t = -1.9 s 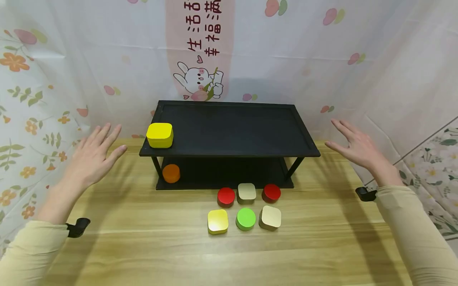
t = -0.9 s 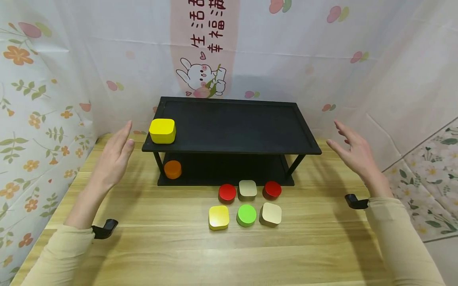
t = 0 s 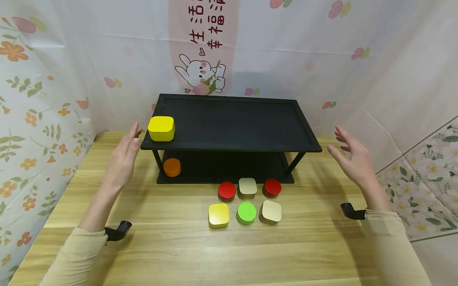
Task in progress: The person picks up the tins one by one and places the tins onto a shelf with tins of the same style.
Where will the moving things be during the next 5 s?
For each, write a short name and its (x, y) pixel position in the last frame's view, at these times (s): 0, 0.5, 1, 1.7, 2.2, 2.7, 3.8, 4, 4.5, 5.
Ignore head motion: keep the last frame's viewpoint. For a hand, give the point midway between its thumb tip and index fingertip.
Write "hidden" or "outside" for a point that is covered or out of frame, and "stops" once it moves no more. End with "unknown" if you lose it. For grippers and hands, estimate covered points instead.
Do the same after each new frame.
left hand: (139, 130) (144, 132) (148, 133) stops
right hand: (335, 136) (336, 145) (328, 160) (306, 176) (290, 187) (280, 199) (274, 211) stops

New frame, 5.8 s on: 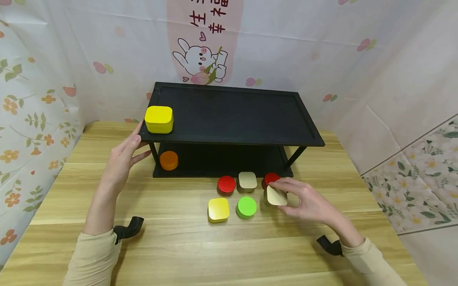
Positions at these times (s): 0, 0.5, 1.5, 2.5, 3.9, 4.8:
gold square tin: (276, 196) (273, 187) (260, 164) (239, 142) (215, 117) (205, 116)
right hand: (278, 197) (275, 188) (262, 164) (240, 143) (214, 115) (203, 114)

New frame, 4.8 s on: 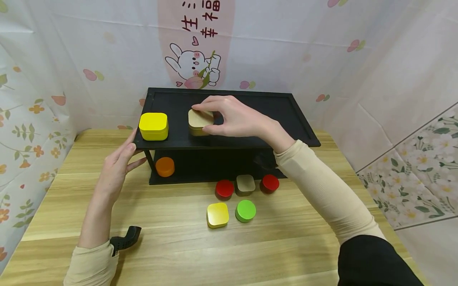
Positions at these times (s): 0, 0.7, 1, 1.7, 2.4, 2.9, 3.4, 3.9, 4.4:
right hand: (199, 119) (195, 123) (195, 124) (196, 124) (203, 122) (216, 125) (230, 135) (237, 147) (243, 163)

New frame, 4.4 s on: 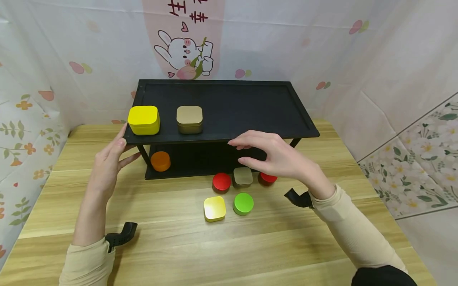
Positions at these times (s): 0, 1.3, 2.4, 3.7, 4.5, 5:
right hand: (238, 156) (241, 166) (240, 177) (242, 177) (241, 172) (239, 170)

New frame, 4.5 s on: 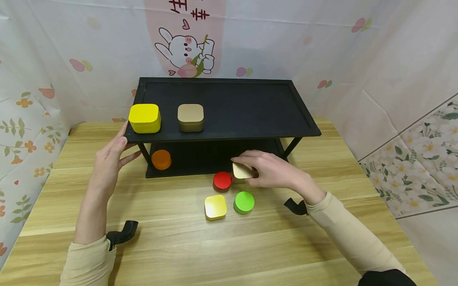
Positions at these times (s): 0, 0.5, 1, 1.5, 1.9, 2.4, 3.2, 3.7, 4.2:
gold square tin: (243, 171) (241, 169) (240, 163) (243, 154) (246, 143) (243, 127) (242, 114) (238, 114) (236, 116)
right hand: (242, 171) (240, 169) (238, 164) (241, 154) (245, 144) (242, 127) (239, 113) (235, 113) (233, 116)

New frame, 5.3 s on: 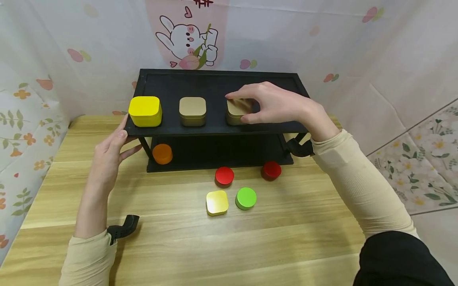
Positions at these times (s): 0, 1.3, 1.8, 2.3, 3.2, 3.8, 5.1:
right hand: (237, 109) (247, 114) (242, 135) (234, 155) (224, 178) (219, 189) (213, 204)

